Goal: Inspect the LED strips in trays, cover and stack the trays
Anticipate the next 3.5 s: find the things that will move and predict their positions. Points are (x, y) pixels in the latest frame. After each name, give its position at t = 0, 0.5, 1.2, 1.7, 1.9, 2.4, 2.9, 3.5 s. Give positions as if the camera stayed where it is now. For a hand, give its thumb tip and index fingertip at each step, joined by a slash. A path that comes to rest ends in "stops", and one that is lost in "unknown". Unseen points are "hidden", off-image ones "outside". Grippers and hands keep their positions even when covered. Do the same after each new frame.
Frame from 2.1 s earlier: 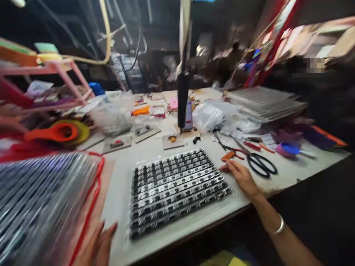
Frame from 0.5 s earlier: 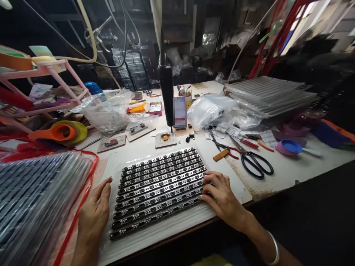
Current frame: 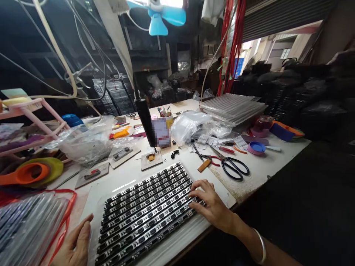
tray of black LED strips: (147, 211) (150, 205) (155, 202) (153, 201) (155, 197) (160, 206) (160, 208) (157, 211)
left hand: (88, 223)/(90, 218) (91, 209)/(89, 198) (108, 218)/(102, 204) unknown
right hand: (191, 201)/(191, 199) (178, 156)/(177, 157) (183, 162)/(180, 158) (183, 162)/(180, 160) (183, 162)/(180, 161) (185, 164)/(183, 163) stops

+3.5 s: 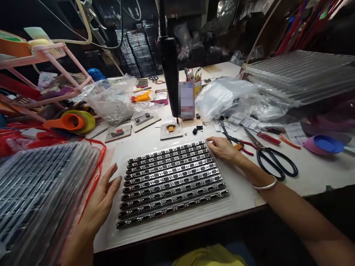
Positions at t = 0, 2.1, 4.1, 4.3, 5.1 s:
tray of black LED strips: (172, 181) (165, 198) (167, 183) (182, 203) (170, 172)
clear ribbed plastic tray cover: hidden (58, 231) (164, 187) (171, 225) (169, 169)
left hand: (120, 178)/(116, 164) outside/(102, 227) (121, 204)/(122, 186) (115, 251)/(126, 221) (72, 211)/(93, 195)
right hand: (209, 142)/(205, 141) (194, 183)/(189, 150) (213, 163)/(202, 155) (229, 168)/(214, 160) unknown

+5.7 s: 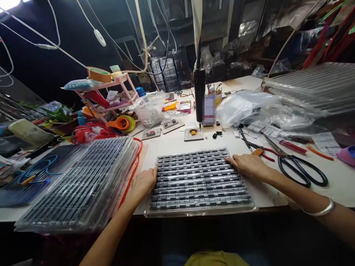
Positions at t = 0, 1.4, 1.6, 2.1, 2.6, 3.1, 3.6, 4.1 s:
clear ribbed plastic tray cover: (197, 178) (98, 158) (97, 169) (101, 160) stops
orange utility knife: (257, 152) (257, 152) (257, 152) (257, 152) (257, 152) (255, 150) (250, 148) (262, 150)
left hand: (157, 169)/(154, 177) (111, 182)/(94, 173) (118, 183)/(111, 171) (162, 190)/(155, 173) (152, 177)/(151, 174) (165, 167)/(160, 156) (165, 166)/(162, 156) (156, 165)/(153, 158)
right hand: (227, 159)/(235, 164) (240, 167)/(237, 159) (239, 169)/(236, 163) (240, 169)/(237, 164) (241, 166)/(239, 162) (247, 154)/(250, 149) (256, 151)/(253, 146) (266, 149)/(270, 142)

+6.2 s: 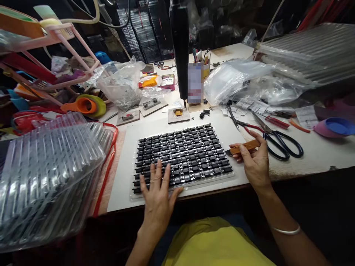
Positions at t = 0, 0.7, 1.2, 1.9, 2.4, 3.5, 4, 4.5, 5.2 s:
orange utility knife: (244, 147) (247, 147) (250, 145) (243, 150) (248, 147) (218, 164) (196, 166) (220, 158) (246, 149)
left hand: (178, 185)/(169, 165) (188, 184)/(187, 167) (209, 188)/(212, 170) (210, 188)/(212, 170) (148, 186)/(139, 169) (153, 192)/(134, 173) (153, 194)/(125, 176) (148, 194)/(123, 177) (146, 194)/(122, 177)
right hand: (240, 145)/(249, 133) (243, 145)/(255, 132) (248, 144)/(260, 131) (239, 153)/(244, 137) (245, 146)/(255, 134) (214, 165)/(225, 150) (196, 169)/(202, 153) unknown

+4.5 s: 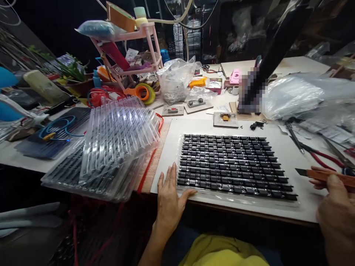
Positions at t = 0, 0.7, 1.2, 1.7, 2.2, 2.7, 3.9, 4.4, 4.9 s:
clear ribbed plastic tray cover: (119, 135) (119, 135) (119, 135) (119, 135) (119, 135) (119, 135) (133, 126) (174, 139) (241, 160)
orange utility knife: (296, 179) (327, 179) (323, 176) (325, 177) (324, 177) (324, 178) hidden (337, 181) hidden
left hand: (193, 188)/(176, 164) (193, 188)/(175, 164) (194, 192)/(178, 169) (196, 201)/(181, 174) (195, 199)/(181, 175) (193, 199)/(181, 173) (165, 149)/(164, 146) unknown

